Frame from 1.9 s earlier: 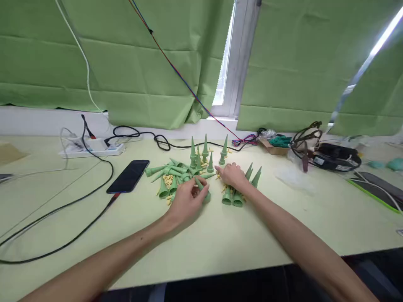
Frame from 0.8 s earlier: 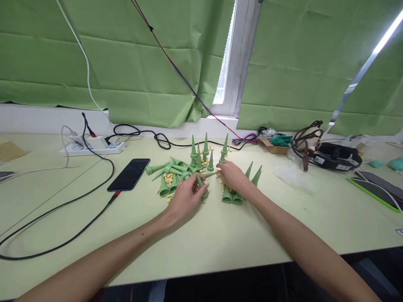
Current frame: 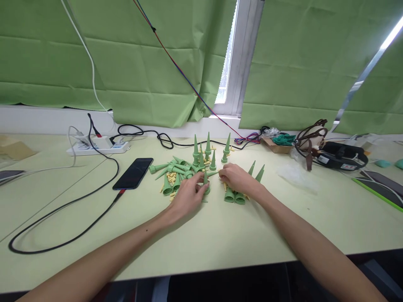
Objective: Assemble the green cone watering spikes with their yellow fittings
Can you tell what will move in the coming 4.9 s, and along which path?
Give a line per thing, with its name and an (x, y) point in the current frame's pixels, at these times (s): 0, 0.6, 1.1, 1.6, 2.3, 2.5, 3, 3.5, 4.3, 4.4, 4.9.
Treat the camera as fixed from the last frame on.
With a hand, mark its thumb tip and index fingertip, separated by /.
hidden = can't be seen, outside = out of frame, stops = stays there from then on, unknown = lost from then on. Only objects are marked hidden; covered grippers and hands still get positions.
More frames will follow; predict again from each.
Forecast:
small yellow fitting: hidden hidden hidden (219, 172) (211, 177) (210, 176) (209, 177) (206, 179) (212, 175) stops
left hand: (208, 184)/(208, 185) (207, 185)/(207, 186) (208, 185)/(207, 186) (210, 183)/(207, 187) (209, 177)/(203, 181) (209, 176)/(204, 180) (207, 175)/(201, 178) stops
right hand: (222, 177)/(223, 182) (223, 178)/(224, 182) (221, 171)/(221, 174) (221, 167)/(219, 171) (216, 175)/(210, 178) (216, 175)/(209, 178) (214, 177)/(206, 179) (209, 182)/(204, 182) (215, 175)/(213, 180) stops

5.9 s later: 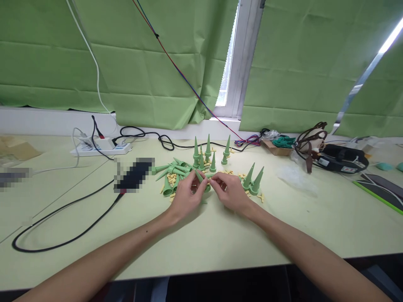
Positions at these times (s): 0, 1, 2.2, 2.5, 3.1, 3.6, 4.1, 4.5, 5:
green cone watering spike: (202, 180) (205, 182) (208, 178) (209, 180) (211, 186) (210, 183) (211, 182) (211, 177) (208, 176)
small yellow fitting: (209, 180) (212, 179) (214, 175) (215, 173) (214, 176) (215, 177) (216, 176) (216, 173) (214, 176)
left hand: (207, 180)/(206, 182) (207, 189)/(211, 181) (203, 182)/(205, 174) (203, 175)/(203, 188) (211, 181)/(201, 191) (210, 187)/(212, 185) (206, 185)/(210, 178) (206, 176)/(206, 191) (211, 182)/(208, 189)
right hand: (211, 181)/(212, 187) (213, 176)/(214, 184) (214, 172)/(218, 181) (215, 170)/(218, 178) (215, 172)/(218, 180) (213, 174)/(218, 183) (214, 172)/(219, 181) (217, 170)/(219, 178) (214, 172)/(217, 180)

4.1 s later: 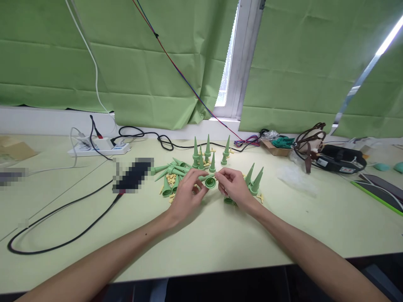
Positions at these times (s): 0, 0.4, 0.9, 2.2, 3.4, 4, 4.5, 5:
left hand: (205, 186)/(209, 178) (206, 176)/(206, 192) (211, 182)/(207, 189) (211, 186)/(216, 183) (214, 185)/(210, 182) (211, 185)/(207, 182) (207, 174)/(206, 190) (211, 180)/(207, 187)

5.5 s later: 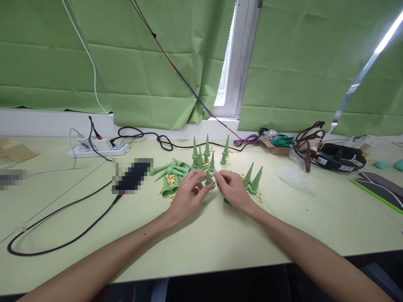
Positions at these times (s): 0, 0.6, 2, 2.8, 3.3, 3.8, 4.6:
left hand: (211, 185)/(211, 179) (207, 177)/(204, 191) (205, 175)/(203, 192) (211, 184)/(209, 180) (211, 186)/(209, 181) stops

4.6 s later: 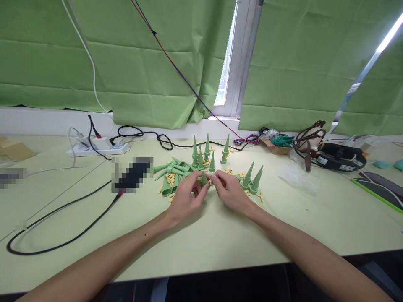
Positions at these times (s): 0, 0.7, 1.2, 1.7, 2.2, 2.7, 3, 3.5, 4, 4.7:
green cone watering spike: (204, 180) (204, 181) (209, 175) (208, 177) (213, 186) (210, 182) (208, 180) (207, 179) (205, 181) (206, 178)
left hand: (209, 185)/(207, 182) (209, 184)/(211, 180) (205, 176)/(204, 186) (206, 174)/(208, 192) (210, 180)/(203, 190) (214, 187)/(208, 178) (210, 187)/(211, 177) (212, 183)/(206, 176) (202, 172)/(208, 194) (208, 179)/(204, 191)

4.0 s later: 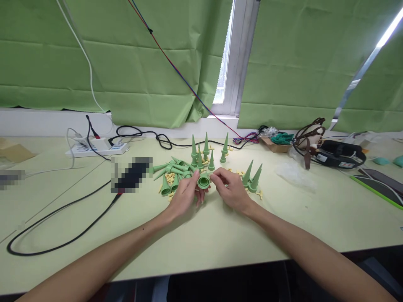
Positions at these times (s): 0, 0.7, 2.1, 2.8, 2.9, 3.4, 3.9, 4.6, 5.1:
green cone watering spike: (203, 180) (205, 177) (209, 175) (209, 184) (209, 185) (210, 184) (206, 181) (206, 181) (206, 176)
small yellow fitting: (210, 178) (210, 178) (216, 172) (212, 176) stops
left hand: (200, 171)/(207, 193) (207, 178)/(203, 190) (210, 181)/(205, 182) (207, 175)/(207, 190) (208, 176)/(205, 190) (213, 183)/(204, 186) (213, 186)/(209, 178) (205, 172)/(208, 192) (212, 182)/(208, 184)
right hand: (212, 175)/(214, 184) (212, 175)/(217, 187) (218, 169)/(222, 182) (214, 172)/(215, 183) (214, 172)/(215, 182) (214, 173)/(219, 183) (214, 172)/(224, 186) (212, 174)/(215, 185) (212, 174)/(220, 185)

